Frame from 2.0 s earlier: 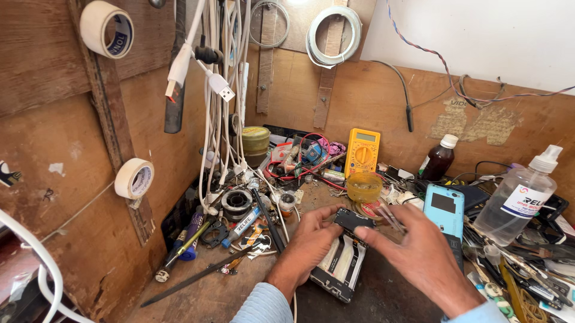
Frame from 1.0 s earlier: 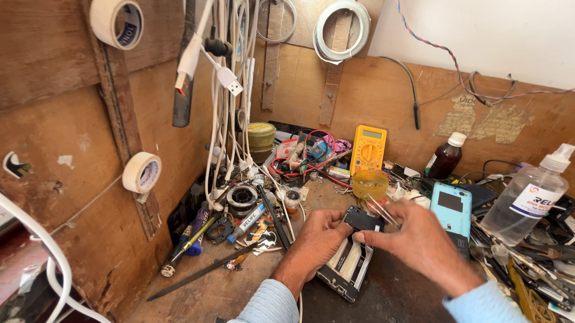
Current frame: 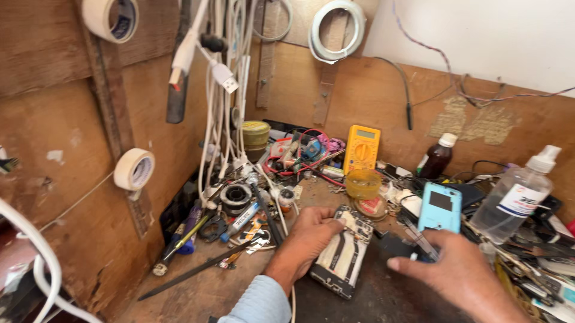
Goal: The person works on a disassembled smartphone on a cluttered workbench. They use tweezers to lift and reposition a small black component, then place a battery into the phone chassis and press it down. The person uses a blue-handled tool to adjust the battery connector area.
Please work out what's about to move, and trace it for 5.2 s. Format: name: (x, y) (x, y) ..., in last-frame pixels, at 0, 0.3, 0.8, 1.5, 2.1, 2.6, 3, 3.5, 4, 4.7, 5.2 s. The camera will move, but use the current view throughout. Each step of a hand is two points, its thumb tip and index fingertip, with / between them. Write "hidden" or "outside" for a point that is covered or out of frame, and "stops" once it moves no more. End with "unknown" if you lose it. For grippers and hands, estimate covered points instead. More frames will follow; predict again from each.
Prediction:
opened smartphone chassis: (343, 252) (340, 250) (336, 244) (334, 242) (333, 239) (333, 239) (335, 239) stops
small black motherboard cover: (396, 247) (385, 262) stops
metal tweezers: (420, 240) (399, 256) (398, 262) stops
black phone battery: (449, 243) (449, 243) (442, 244) (445, 249) (442, 249) (442, 249) (443, 249) (440, 242) (443, 238) (448, 236) (451, 228)
left hand: (345, 222)/(350, 222) (327, 200)/(331, 214) (332, 215)/(337, 212) (330, 211)/(336, 209) (321, 203)/(320, 206) (319, 199)/(326, 209) (319, 197)/(330, 210) (322, 199)/(332, 208) (322, 199)/(327, 207) (339, 226)/(340, 205) (336, 221)/(339, 206)
right hand: (391, 263)/(418, 251) (373, 278)/(394, 246) (424, 243)/(433, 240) (442, 239)/(449, 236) (437, 247)/(444, 246) (444, 250)/(452, 247) (440, 248)/(461, 241) (415, 248)/(461, 251) (422, 249)/(468, 244) (444, 233)/(448, 233) (454, 227)/(451, 224)

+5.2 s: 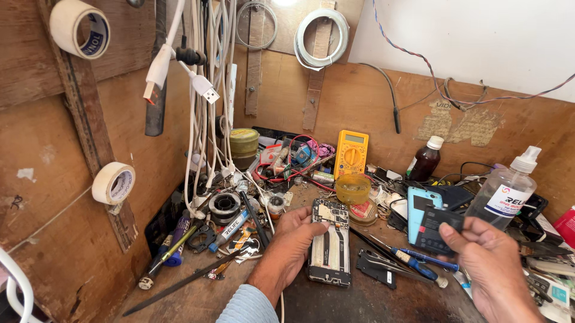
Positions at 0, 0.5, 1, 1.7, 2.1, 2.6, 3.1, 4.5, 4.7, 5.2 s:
black phone battery: (440, 231) (415, 244) (408, 239) (396, 239) (385, 252) (384, 258) (390, 258) (361, 239) (353, 238) (337, 244)
right hand: (444, 228)/(442, 226) (415, 239)/(410, 231) (420, 229)/(410, 226) (396, 227)/(385, 227) (389, 241)/(382, 230) (385, 249)/(383, 238) (391, 247)/(390, 241) (362, 237)/(364, 225) (352, 236)/(356, 226) (345, 241)/(346, 228)

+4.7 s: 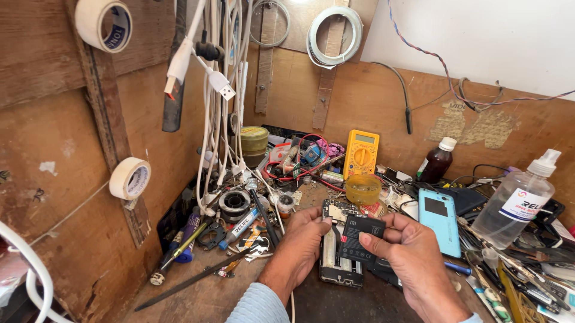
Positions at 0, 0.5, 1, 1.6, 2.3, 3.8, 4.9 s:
black phone battery: (362, 239) (346, 245) (344, 248) (344, 247) (343, 247) (341, 248) (340, 251)
left hand: (332, 219)/(341, 212) (331, 219)/(340, 212) (330, 218)/(340, 210) (345, 240)/(343, 208) (343, 236)/(342, 211) (341, 224)/(346, 218) (337, 225)/(340, 218)
right hand: (361, 237)/(366, 227) (355, 241)/(355, 229) (351, 243)/(360, 230) (350, 247)/(371, 224) (349, 248)/(360, 238) (346, 257)/(360, 243) (346, 248)/(354, 224)

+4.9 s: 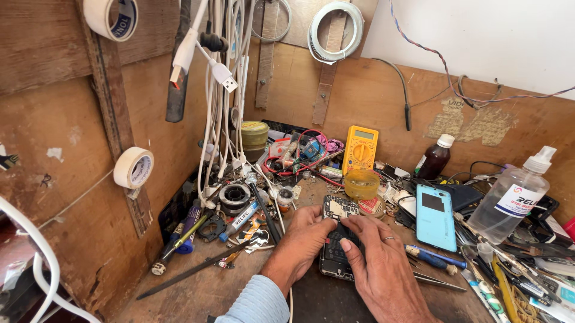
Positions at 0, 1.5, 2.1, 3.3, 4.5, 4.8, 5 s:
opened smartphone chassis: (339, 239) (333, 238) (336, 242) (337, 225) (343, 239) stops
small black motherboard cover: hidden hidden (377, 260) (390, 234) (353, 209) (366, 199) (370, 206)
black phone battery: (338, 245) (333, 244) (336, 248) (336, 232) (342, 246) stops
left hand: (335, 220)/(338, 213) (329, 222)/(327, 212) (335, 222)/(335, 212) (338, 225)/(336, 200) (348, 238)/(349, 201) (348, 238)/(348, 199) (348, 238)/(345, 198)
right hand: (344, 241)/(352, 218) (342, 249)/(342, 220) (374, 259)/(387, 242) (394, 241)/(397, 231) (363, 205)/(364, 199) (373, 205)/(366, 180) (376, 203)/(370, 190)

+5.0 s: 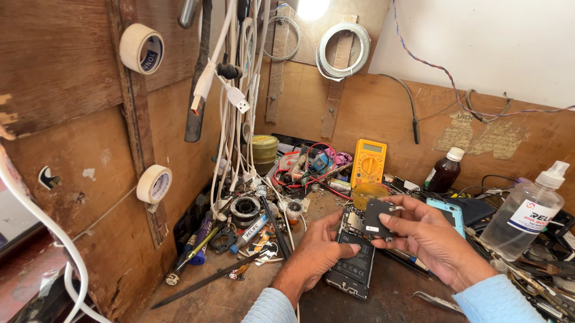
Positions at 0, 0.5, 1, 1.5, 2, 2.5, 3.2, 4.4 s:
small black motherboard cover: (379, 219) (369, 221) (363, 224) stops
right hand: (386, 217)/(379, 203) (381, 224)/(383, 202) (376, 221)/(374, 213) (370, 219)/(370, 212) (367, 218)/(370, 211) (366, 226)/(372, 208) (364, 239)/(369, 212) (368, 208)/(362, 217)

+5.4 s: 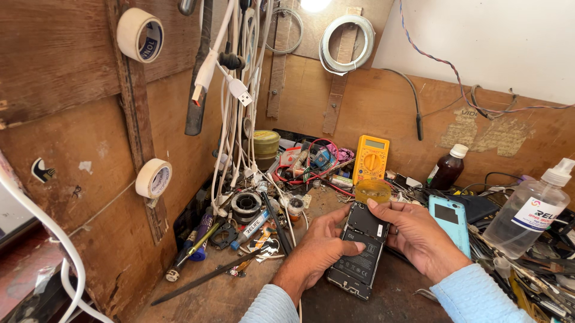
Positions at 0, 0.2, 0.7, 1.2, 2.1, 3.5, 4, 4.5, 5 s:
opened smartphone chassis: (358, 250) (358, 251) (356, 263) (354, 262) (356, 260) (352, 254) (350, 255) (340, 261) (332, 261)
small black motherboard cover: (367, 222) (367, 222) (361, 230) (355, 230) (356, 228) (353, 222) (354, 224) (344, 230) (334, 232)
black phone battery: (357, 258) (356, 259) (355, 270) (354, 269) (355, 266) (351, 260) (350, 262) (339, 267) (331, 267)
left hand: (362, 250)/(360, 207) (362, 252)/(362, 209) (345, 210)/(349, 214) (343, 209)/(343, 214) (354, 227)/(345, 213) (346, 223)/(343, 208) (345, 225)/(343, 212) (341, 234)/(342, 219) (331, 235)/(336, 228)
right hand: (374, 203)/(368, 208) (374, 204)/(369, 208) (365, 214)/(361, 216) (365, 220)/(361, 220) (374, 220)/(369, 223) (371, 235)/(366, 236) (371, 240)/(368, 240) (422, 233)/(415, 233) (386, 259)/(388, 258)

